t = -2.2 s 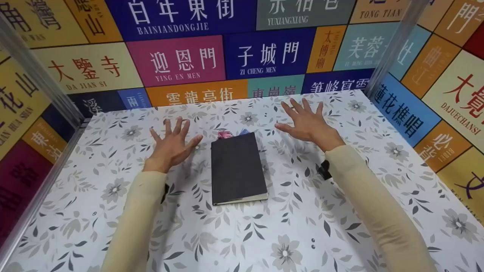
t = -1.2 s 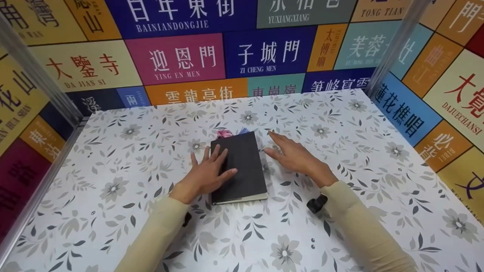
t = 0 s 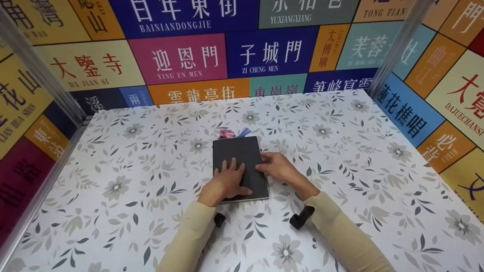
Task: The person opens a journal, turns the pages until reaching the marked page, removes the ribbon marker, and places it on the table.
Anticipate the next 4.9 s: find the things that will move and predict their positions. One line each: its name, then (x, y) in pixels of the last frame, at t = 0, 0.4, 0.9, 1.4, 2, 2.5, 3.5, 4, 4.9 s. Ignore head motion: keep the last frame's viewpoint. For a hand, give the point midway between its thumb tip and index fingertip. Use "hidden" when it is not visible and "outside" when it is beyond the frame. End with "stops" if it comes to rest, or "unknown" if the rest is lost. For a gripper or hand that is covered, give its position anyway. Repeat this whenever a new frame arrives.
black hardcover journal: (239, 168) (239, 167) (238, 165) (238, 165) (238, 166) (234, 168) (215, 170) stops
left hand: (252, 173) (259, 169) (264, 166) (264, 165) (259, 164) (219, 161) (206, 173) (223, 172) (227, 168)
right hand: (263, 155) (263, 153) (263, 151) (264, 150) (256, 161) (251, 169) (253, 172) (253, 175) (247, 185)

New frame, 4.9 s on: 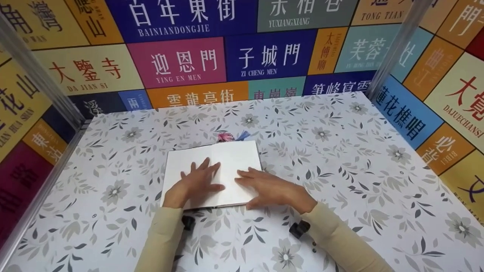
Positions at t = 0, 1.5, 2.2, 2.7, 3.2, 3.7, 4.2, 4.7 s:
left hand: (227, 171) (226, 171) (230, 173) (242, 171) (236, 148) (219, 147) (205, 154) (200, 175)
right hand: (246, 189) (257, 171) (267, 147) (258, 153) (240, 160) (232, 173) (235, 179) (238, 183)

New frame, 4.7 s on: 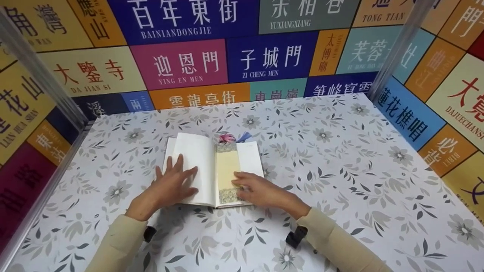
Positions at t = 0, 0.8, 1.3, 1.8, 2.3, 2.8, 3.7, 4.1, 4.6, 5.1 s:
pale yellow bookmark with dark tassel: (228, 172) (228, 172) (228, 172) (228, 172) (226, 172) (227, 172) (226, 170) (231, 155) (247, 134) (276, 122)
left hand: (201, 175) (218, 177) stops
right hand: (239, 184) (240, 183) (239, 181) (237, 178) (234, 173) (239, 175) (240, 169) (246, 152) (262, 133) (290, 123)

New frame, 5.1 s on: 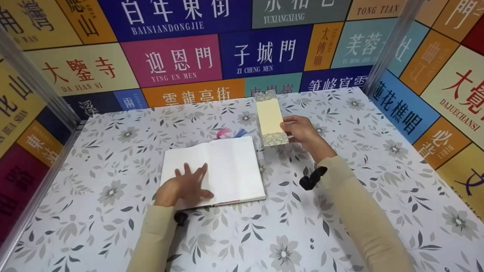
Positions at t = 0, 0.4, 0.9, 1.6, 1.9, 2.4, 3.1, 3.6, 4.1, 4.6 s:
pale yellow bookmark with dark tassel: (271, 118) (281, 133) (285, 151) (284, 155) stops
right hand: (285, 119) (296, 134) (300, 150) (298, 157) (299, 158) (293, 151) (251, 156) (235, 173) (234, 188) (237, 191)

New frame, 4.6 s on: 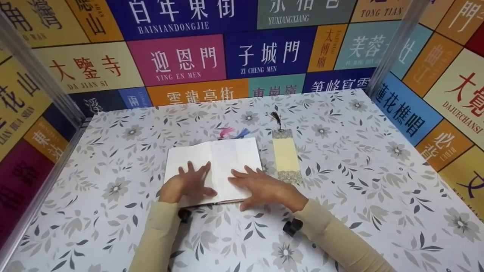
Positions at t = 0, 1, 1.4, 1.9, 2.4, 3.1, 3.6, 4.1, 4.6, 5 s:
left hand: (217, 173) (217, 173) (217, 173) (217, 173) (217, 174) (216, 173) (217, 174) (210, 173) (204, 167) (200, 154)
right hand: (239, 190) (245, 181) (253, 173) (257, 150) (258, 143) (257, 155) (258, 157) (261, 153) (255, 145) (247, 145)

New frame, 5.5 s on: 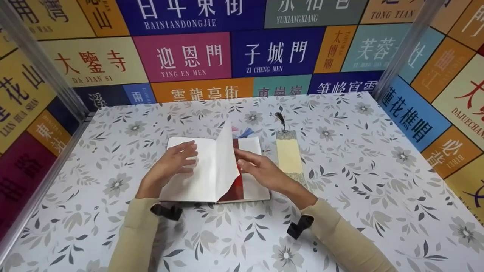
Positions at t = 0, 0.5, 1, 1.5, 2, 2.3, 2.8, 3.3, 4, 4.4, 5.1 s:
left hand: (200, 141) (198, 132) (199, 137) (186, 143) (182, 153) (193, 158) (203, 165) (215, 168) stops
right hand: (240, 152) (226, 173) (222, 191) (227, 199) unknown

